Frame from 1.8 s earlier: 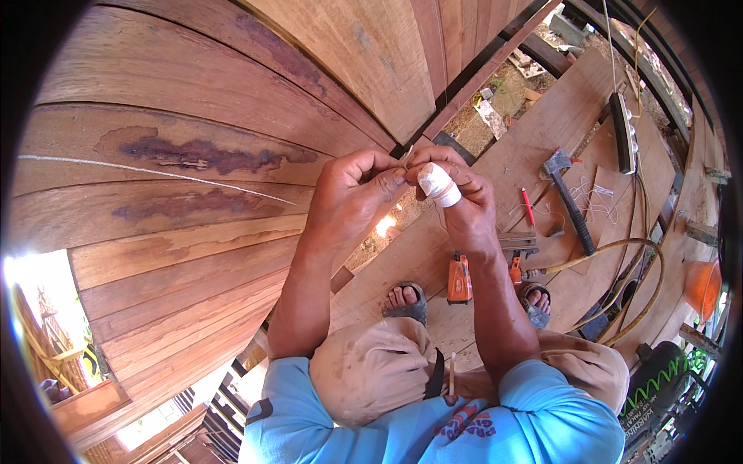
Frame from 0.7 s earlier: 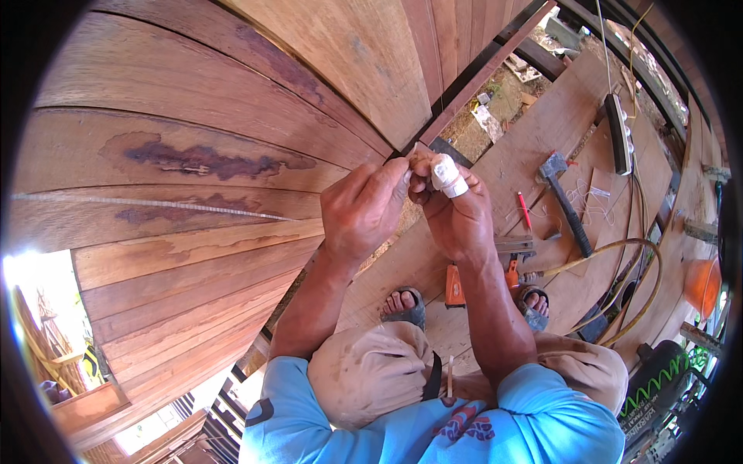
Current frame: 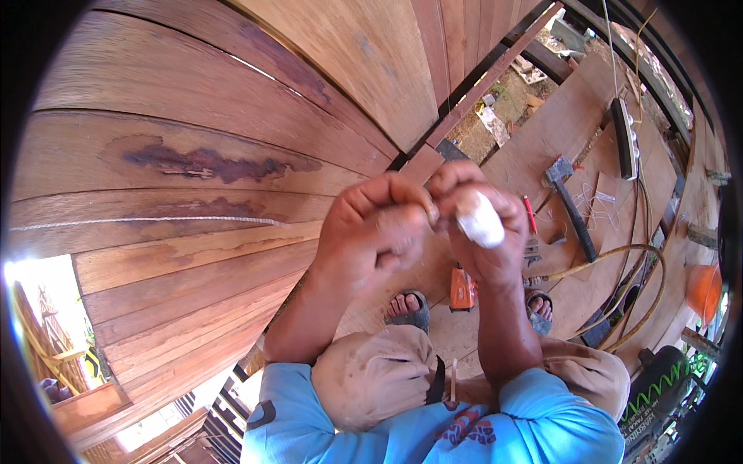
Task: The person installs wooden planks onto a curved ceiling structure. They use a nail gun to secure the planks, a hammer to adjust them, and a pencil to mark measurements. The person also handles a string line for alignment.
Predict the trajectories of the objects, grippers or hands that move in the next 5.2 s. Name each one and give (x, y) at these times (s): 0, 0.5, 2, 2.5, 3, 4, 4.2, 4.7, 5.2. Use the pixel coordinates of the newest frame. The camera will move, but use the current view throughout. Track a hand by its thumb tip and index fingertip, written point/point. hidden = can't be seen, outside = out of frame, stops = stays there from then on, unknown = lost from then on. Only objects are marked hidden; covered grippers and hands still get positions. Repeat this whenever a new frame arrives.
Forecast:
thin white string line: (197, 218) (256, 380) (180, 251) (201, 208) (234, 212) (258, 219) (261, 198) (372, 190) (369, 188)
left hand: (413, 218)/(420, 212) outside (396, 258)/(383, 239) (388, 195)/(387, 188) (405, 210)/(402, 205) (376, 179)/(370, 178) (380, 183)/(374, 182) (392, 181)/(387, 182) (402, 182)/(395, 179)
right hand: (475, 217)/(443, 210) (561, 447)/(560, 413) (434, 282)/(423, 227) (430, 174)/(427, 171) (423, 211)/(419, 211) (428, 191)/(426, 185) (431, 187)/(427, 184) (429, 173)/(413, 177) (415, 174)/(401, 183)

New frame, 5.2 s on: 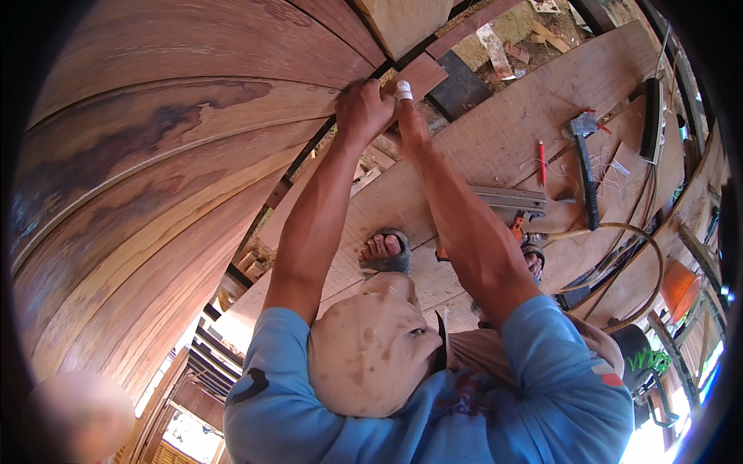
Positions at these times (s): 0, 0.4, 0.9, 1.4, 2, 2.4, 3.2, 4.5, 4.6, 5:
thin white string line: (342, 101) (349, 109) (347, 88) (360, 72) (365, 75) (372, 78) stops
left hand: (387, 95)/(378, 90) (387, 138)/(384, 124) (372, 95)/(368, 98) (380, 91)/(375, 87) (383, 90)/(378, 86) (390, 104)/(385, 97) (427, 120)/(433, 118) (424, 118)/(426, 120) (424, 117)/(426, 119) (435, 122)/(434, 126)
right hand: (405, 87)/(384, 94) (407, 109)/(418, 125) (428, 122)/(436, 113) (435, 124)/(446, 119) (437, 132)/(452, 126) (436, 137)/(449, 131) (454, 135)/(453, 133) (456, 123)/(445, 129) (455, 128)/(445, 127) (449, 138)/(448, 131)

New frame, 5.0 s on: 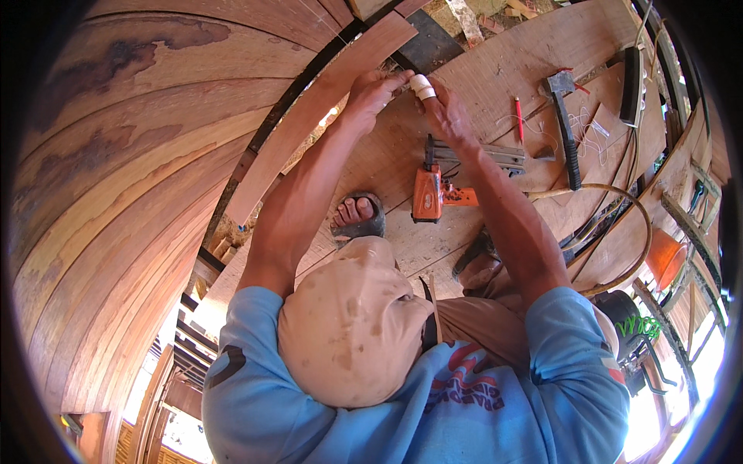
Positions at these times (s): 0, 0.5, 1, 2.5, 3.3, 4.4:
left hand: (405, 79)/(403, 84) (396, 87)/(402, 89) (399, 87)/(404, 86) (347, 69)/(342, 67) (343, 66)/(345, 57) (331, 81)/(328, 66)
right hand: (420, 94)/(419, 89) (420, 89)/(415, 90) (416, 93)/(416, 89) (391, 103)/(388, 83) (369, 100)/(350, 65) (357, 89)/(342, 62)

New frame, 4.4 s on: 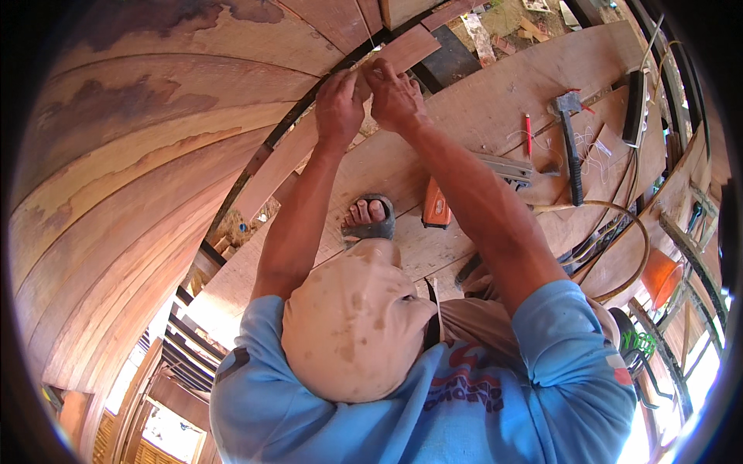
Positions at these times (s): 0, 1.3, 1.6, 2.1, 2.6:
thin white string line: (373, 42) (378, 41) (375, 39) (376, 44) (372, 59)
left hand: (355, 85)/(353, 70) (358, 84)/(355, 75) (363, 77)/(361, 64) (370, 60)/(361, 69) (368, 58)/(364, 72)
right hand: (379, 95)/(367, 68) (386, 93)/(369, 66) (386, 94)/(366, 66) (411, 81)/(386, 79) (414, 72)/(369, 77)

